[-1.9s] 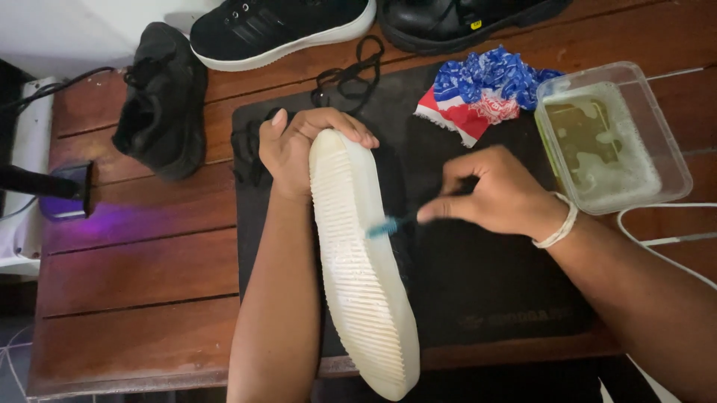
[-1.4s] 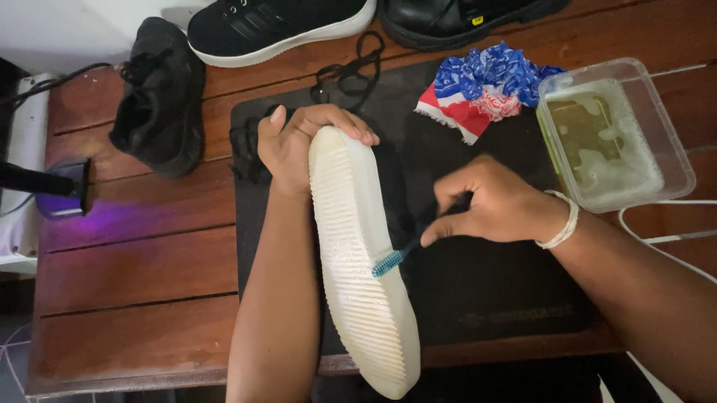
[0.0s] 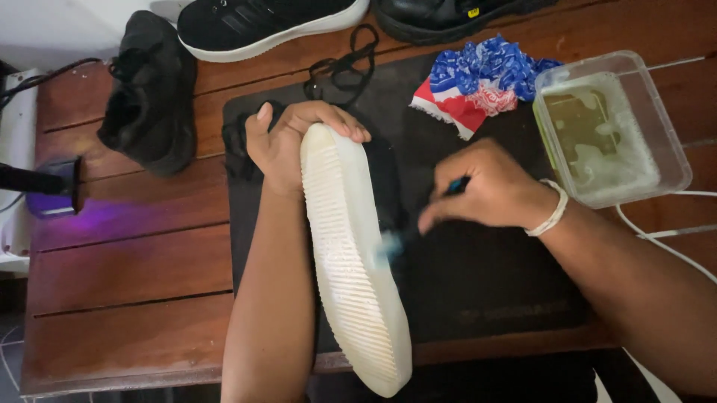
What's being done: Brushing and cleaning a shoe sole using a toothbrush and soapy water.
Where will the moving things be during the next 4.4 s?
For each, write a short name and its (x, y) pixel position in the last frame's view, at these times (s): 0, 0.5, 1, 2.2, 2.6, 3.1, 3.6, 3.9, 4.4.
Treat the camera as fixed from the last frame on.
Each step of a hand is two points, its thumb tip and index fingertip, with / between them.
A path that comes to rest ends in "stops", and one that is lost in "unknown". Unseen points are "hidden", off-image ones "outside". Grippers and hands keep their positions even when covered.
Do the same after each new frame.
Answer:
blue toothbrush: (423, 218) (420, 219) (417, 187) (425, 192) (429, 178) (426, 210) (422, 226) (417, 169) (410, 189)
left hand: (261, 106)/(346, 129) (261, 110)/(350, 132) (262, 108)/(358, 129) (291, 101)/(371, 121) (300, 96)/(373, 117) (296, 100)/(373, 125) (296, 101)/(374, 128) (284, 100)/(364, 125) (289, 98)/(369, 127)
right hand: (417, 229)/(437, 211) (412, 225)/(439, 209) (413, 188)/(432, 174) (415, 204)/(437, 181) (415, 182)/(449, 177) (418, 220)/(443, 196) (411, 233)/(445, 207) (418, 167)/(465, 171) (407, 193)/(453, 182)

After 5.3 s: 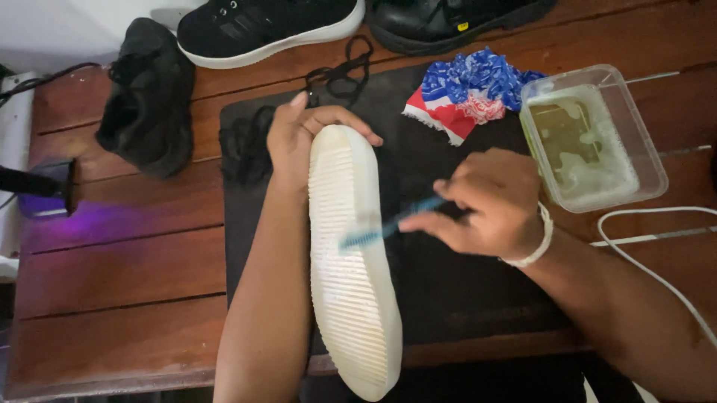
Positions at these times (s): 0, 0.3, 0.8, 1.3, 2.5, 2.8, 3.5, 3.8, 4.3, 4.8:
blue toothbrush: (406, 218) (398, 220) (512, 100) (639, 85) (628, 67) (629, 87) (677, 73) (642, 63) (673, 94) (634, 76)
left hand: (299, 96)/(370, 128) (291, 105)/(376, 125) (305, 117)/(381, 141) (311, 118)/(385, 140) stops
right hand: (401, 223)/(439, 199) (398, 218)/(431, 196) (522, 108)/(540, 119) (704, 79)/(684, 82) (657, 42)/(670, 41) (662, 67)/(668, 62) (716, 37)/outside (675, 39)/(700, 29) (699, 58)/outside (658, 50)/(681, 44)

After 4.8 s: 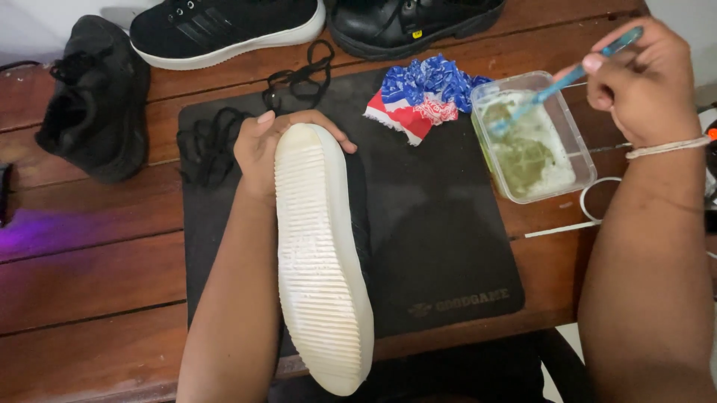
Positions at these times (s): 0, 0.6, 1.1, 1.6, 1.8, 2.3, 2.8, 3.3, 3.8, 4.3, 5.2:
blue toothbrush: (566, 81) (612, 66) (590, 95) (580, 69) (570, 102) (576, 78) (601, 79) (569, 109) (560, 74) (554, 77) (563, 76)
right hand: (584, 58)/(601, 53) (636, 45)/(658, 37) (608, 71)/(629, 67) (603, 48)/(621, 49) (587, 74)/(608, 72) (597, 54)/(617, 49) (624, 45)/(642, 48) (582, 81)/(596, 73) (571, 46)/(590, 40) (568, 47)/(579, 54) (571, 42)/(591, 47)

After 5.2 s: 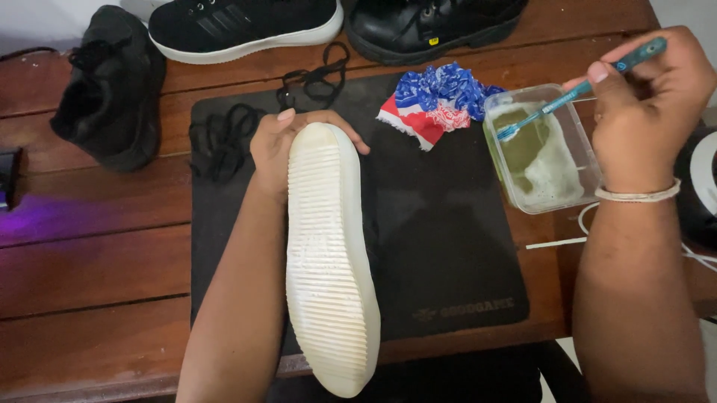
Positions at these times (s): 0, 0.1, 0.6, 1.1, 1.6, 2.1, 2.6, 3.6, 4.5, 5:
black sneaker with white ribbed sole: (330, 257) (331, 258) (329, 257) (329, 257) (335, 257) (336, 257) (341, 258) (350, 248) (354, 221) (339, 135)
blue toothbrush: (580, 90) (582, 88) (593, 91) (602, 82) (484, 121) (419, 151) (421, 152) (413, 156) (382, 240) (393, 183)
left hand: (292, 115)/(356, 141) (292, 117)/(358, 142) (290, 114)/(357, 141) (291, 114)/(355, 143) (310, 109)/(363, 143) (316, 116)/(367, 138) (323, 99)/(338, 162) (340, 359)/(278, 291) (339, 164)/(297, 175) (320, 74)/(292, 45)
right hand: (590, 57)/(610, 63) (596, 59)/(611, 62) (613, 61)/(629, 60) (663, 51)/(633, 69) (528, 93)/(540, 90) (455, 121)/(463, 126) (456, 119)/(467, 116) (449, 128)/(458, 130) (405, 195)/(401, 190) (428, 146)/(432, 133)

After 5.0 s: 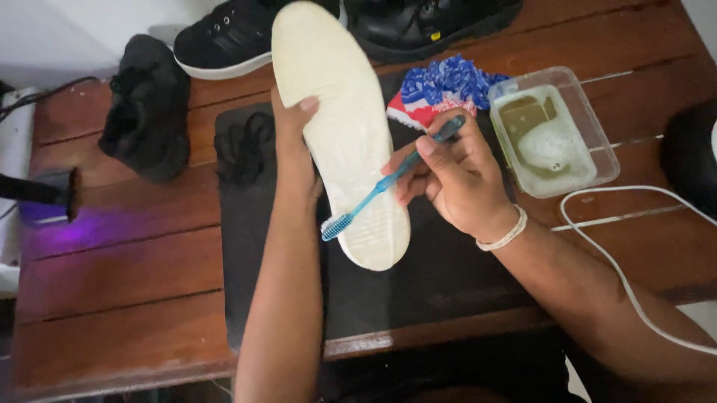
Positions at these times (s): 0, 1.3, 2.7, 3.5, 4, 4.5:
blue toothbrush: (393, 177) (434, 151) (416, 161) (417, 140) (398, 165) (434, 135)
left hand: (319, 83)/(295, 58) (334, 129)/(299, 91) (335, 129)/(315, 92) (333, 126)/(315, 93) (333, 132)/(315, 91) (334, 127)/(317, 94)
right hand: (423, 141)/(427, 128) (434, 110)/(439, 120) (423, 135)/(423, 140) (428, 116)/(430, 116) (404, 145)/(407, 147) (438, 104)/(447, 114)

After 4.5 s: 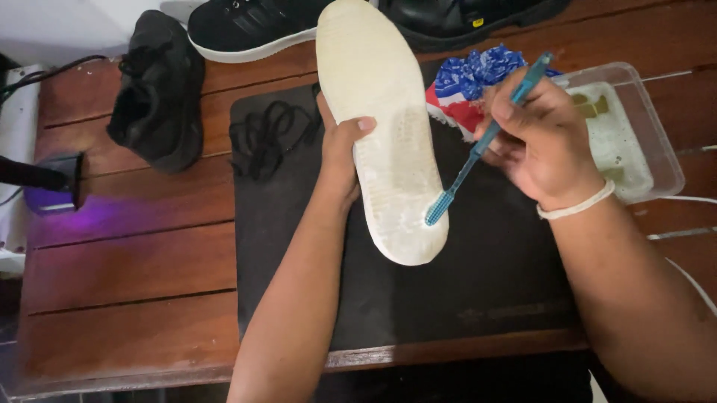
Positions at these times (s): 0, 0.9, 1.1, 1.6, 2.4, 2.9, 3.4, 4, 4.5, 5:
blue toothbrush: (487, 139) (467, 173) (491, 137) (459, 168) (472, 146) (451, 168) (475, 139) (482, 148) (484, 148) (470, 172)
right hand: (497, 104)/(504, 116) (471, 140)/(471, 142) (502, 102)/(508, 109) (465, 140)/(470, 144) (484, 117)/(487, 123) (461, 143)/(461, 146) (487, 113)/(489, 119) (486, 120)/(493, 123) (490, 114)/(495, 117) (473, 139)/(474, 136)

